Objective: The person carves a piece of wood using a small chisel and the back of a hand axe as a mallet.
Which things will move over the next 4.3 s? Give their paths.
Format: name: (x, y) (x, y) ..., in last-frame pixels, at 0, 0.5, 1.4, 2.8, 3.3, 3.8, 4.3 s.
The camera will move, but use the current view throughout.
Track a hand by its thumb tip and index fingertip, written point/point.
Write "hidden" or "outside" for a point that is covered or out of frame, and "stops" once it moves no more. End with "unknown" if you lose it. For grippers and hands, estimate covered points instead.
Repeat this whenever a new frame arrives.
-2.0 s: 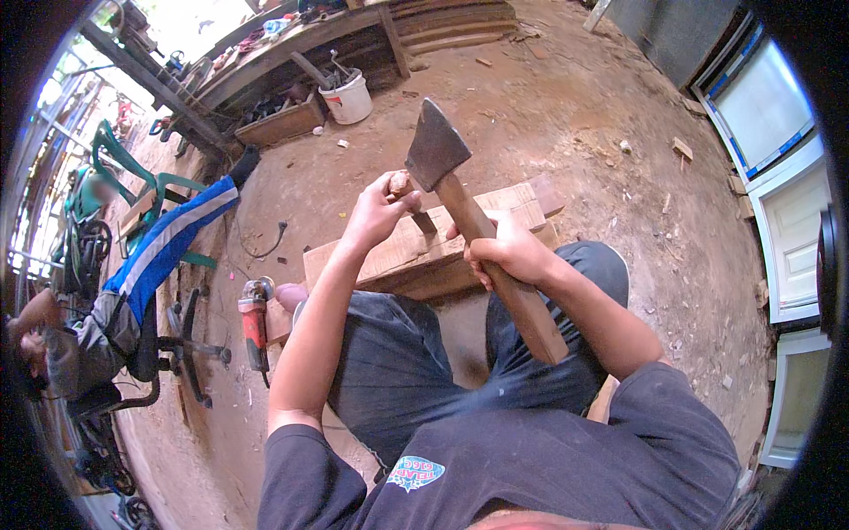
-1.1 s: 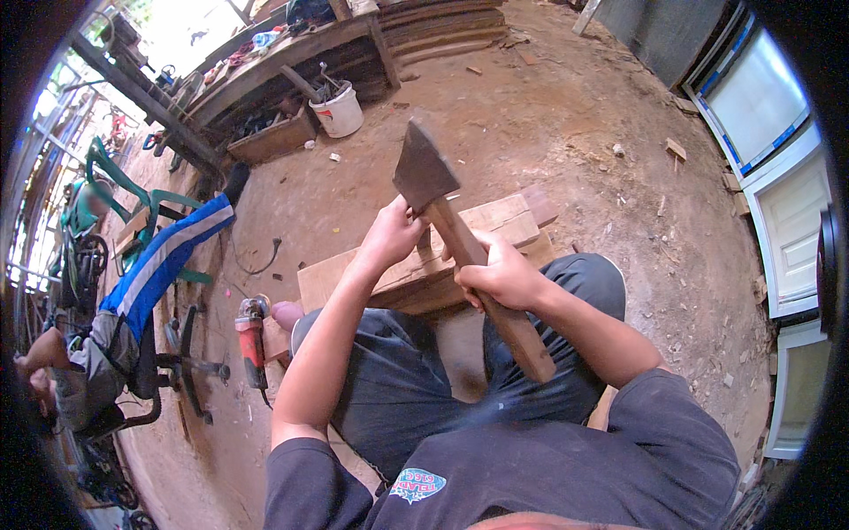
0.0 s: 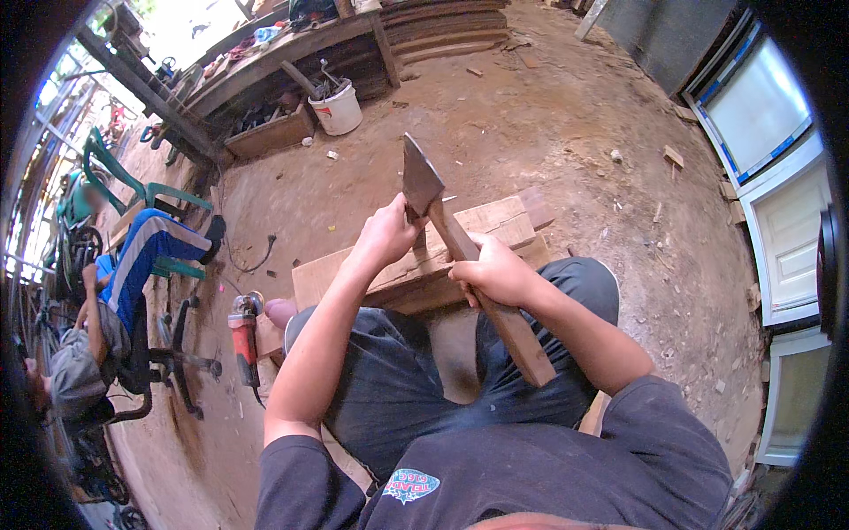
hand axe with wooden handle: (460, 245) (462, 239) (460, 242) (461, 238) (461, 243) (465, 237) (468, 229)

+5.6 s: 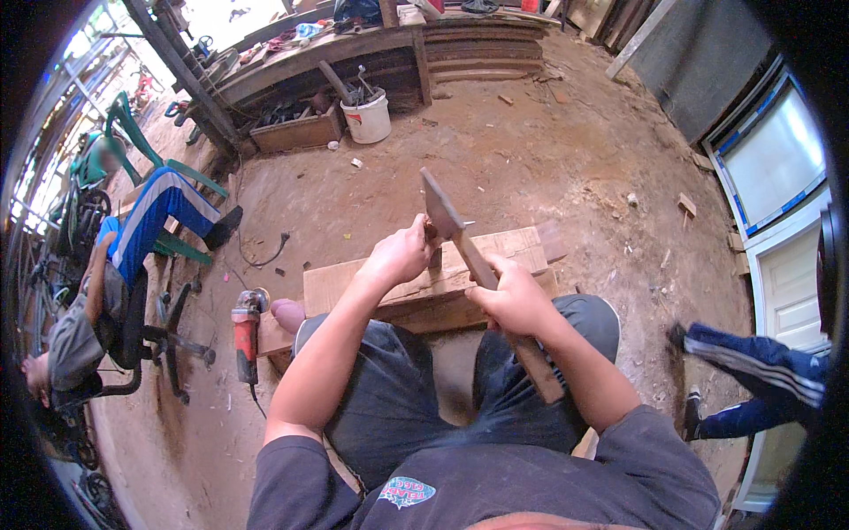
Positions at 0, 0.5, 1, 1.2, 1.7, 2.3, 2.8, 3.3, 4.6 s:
hand axe with wooden handle: (479, 269) (477, 270) (475, 271) (488, 265) (494, 256) (483, 259) (494, 249) (498, 248) hidden
left hand: (439, 238)/(422, 226) (435, 240)/(419, 226) (432, 241)/(417, 225) (434, 239)/(419, 222) (429, 237)/(417, 217) (435, 234)/(417, 223) (438, 235)/(421, 224) (439, 233)/(419, 218) (372, 305)/(365, 249)
right hand: (473, 288)/(474, 267) (470, 283)/(474, 268) (466, 294)/(467, 286) (471, 287)/(472, 276) (472, 288)/(477, 279) (463, 284)/(469, 276) (466, 280)/(471, 278) (476, 269)/(480, 267) unknown

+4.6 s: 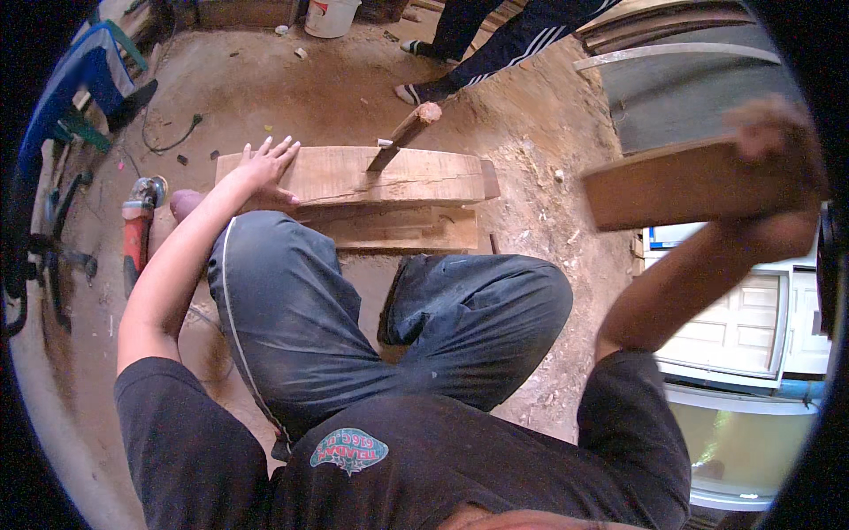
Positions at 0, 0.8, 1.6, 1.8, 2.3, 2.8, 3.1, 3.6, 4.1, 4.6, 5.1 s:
hand axe with wooden handle: hidden (479, 208) (510, 223) (508, 223) (502, 237) (473, 233) (456, 240) (452, 247) stops
small wooden-handled chisel: (403, 136) (403, 136) (403, 136) (403, 136) (399, 138) (368, 136) (361, 137) (378, 118) stops
left hand: (287, 210)/(292, 143) (295, 206)/(298, 141) (297, 179)/(299, 124) (415, 123)/(410, 65) (431, 117)/(430, 110) (387, 127)/(383, 104) (367, 130)/(362, 100) (388, 100)/(394, 73) (374, 107)/(393, 91) (370, 110)/(389, 93) (377, 116)/(390, 95)

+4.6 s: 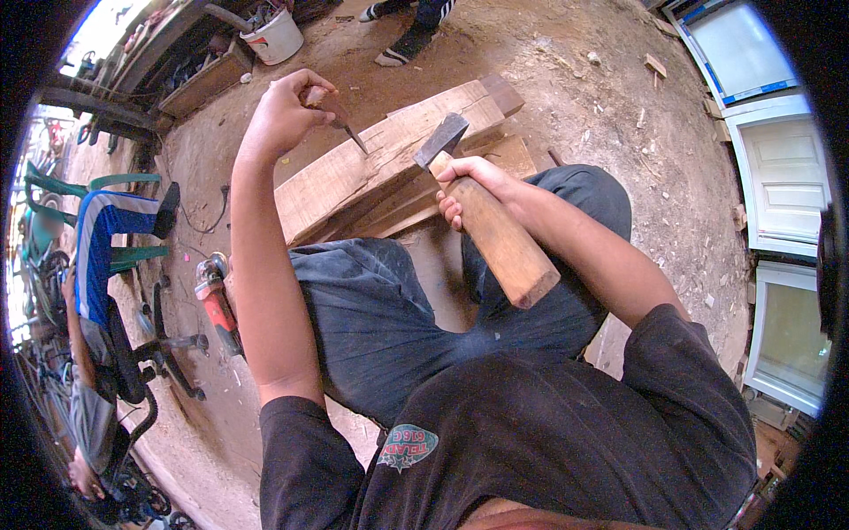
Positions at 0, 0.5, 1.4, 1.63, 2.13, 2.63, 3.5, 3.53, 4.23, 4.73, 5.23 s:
small wooden-handled chisel: (340, 121) (342, 120) (347, 120) (347, 120) (355, 118) (357, 114) (348, 118) (348, 118) (348, 120) (343, 126) (348, 135)
left hand: (323, 118)/(329, 93) (331, 120)/(330, 94) (343, 120)/(342, 94) (343, 119)/(343, 94) (357, 116)/(353, 95) (364, 111)/(357, 89) (355, 120)/(345, 103) (354, 121)/(344, 105) (351, 125)/(346, 112) (347, 130)/(340, 119) (349, 145)/(342, 126)

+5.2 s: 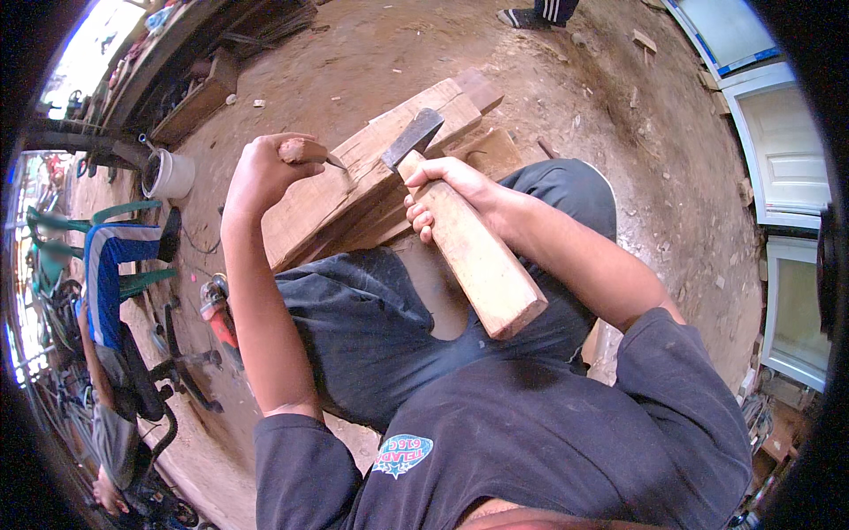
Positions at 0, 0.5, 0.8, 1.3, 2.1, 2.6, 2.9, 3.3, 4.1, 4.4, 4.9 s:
hand axe with wooden handle: (451, 215) (452, 215) (451, 216) (454, 209) (408, 189) (320, 98) (348, 153) (305, 106) (372, 136) (311, 66) (322, 81)
small wooden-handled chisel: (318, 155) (310, 153) (309, 151) (311, 144) (311, 139) (313, 136) (314, 133) (318, 134) (319, 132) stops
left hand: (317, 167)/(309, 148) (310, 166)/(306, 144) (311, 160)/(307, 140) (312, 147)/(308, 136) (316, 137)/(308, 127) (322, 130)/(309, 115) (322, 128)/(310, 113) (326, 129)/(312, 113) stops
right hand: (405, 181)/(409, 199) (408, 178)/(409, 198) (406, 180)/(407, 198) (407, 177)/(409, 195) (399, 221)/(409, 217) (306, 141)/(320, 134) (335, 171)/(353, 167) (299, 149)/(309, 139) (358, 153)/(375, 151) (292, 126)/(313, 122) (299, 132)/(330, 132)

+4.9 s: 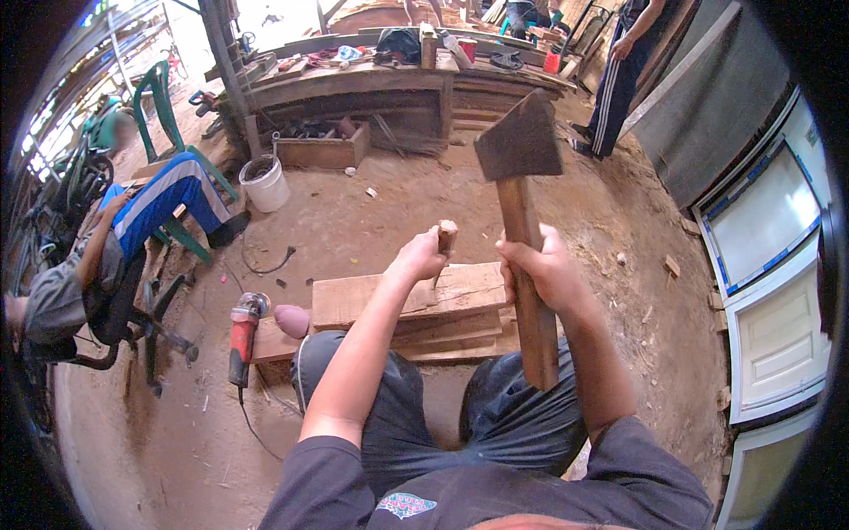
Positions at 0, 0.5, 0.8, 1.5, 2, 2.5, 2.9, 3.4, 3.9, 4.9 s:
hand axe with wooden handle: (523, 231) (511, 273) (530, 285) (537, 287) (478, 179) (456, 218) (440, 219) (465, 191) (521, 208) (522, 199)
small wooden-handled chisel: (442, 253) (439, 252) (441, 254) (446, 260) (426, 274) (439, 270) (438, 272) (437, 277) hidden hidden
left hand: (449, 253)/(439, 236) (440, 248)/(440, 236) (452, 258)/(450, 246) (458, 259)/(449, 243) (466, 247)/(466, 239) (471, 262)/(464, 252) (465, 260)/(466, 246) (467, 259)/(465, 247) (445, 250)/(448, 244) (441, 251)/(447, 245)
right hand: (498, 248)/(505, 259) (494, 276)/(500, 287) (513, 261)/(510, 278) (516, 272)/(507, 282) (473, 182)/(472, 194) (455, 209)/(466, 218) (441, 223)/(464, 230) (454, 210)/(467, 218) (496, 238)/(506, 245) (491, 206)/(498, 216)

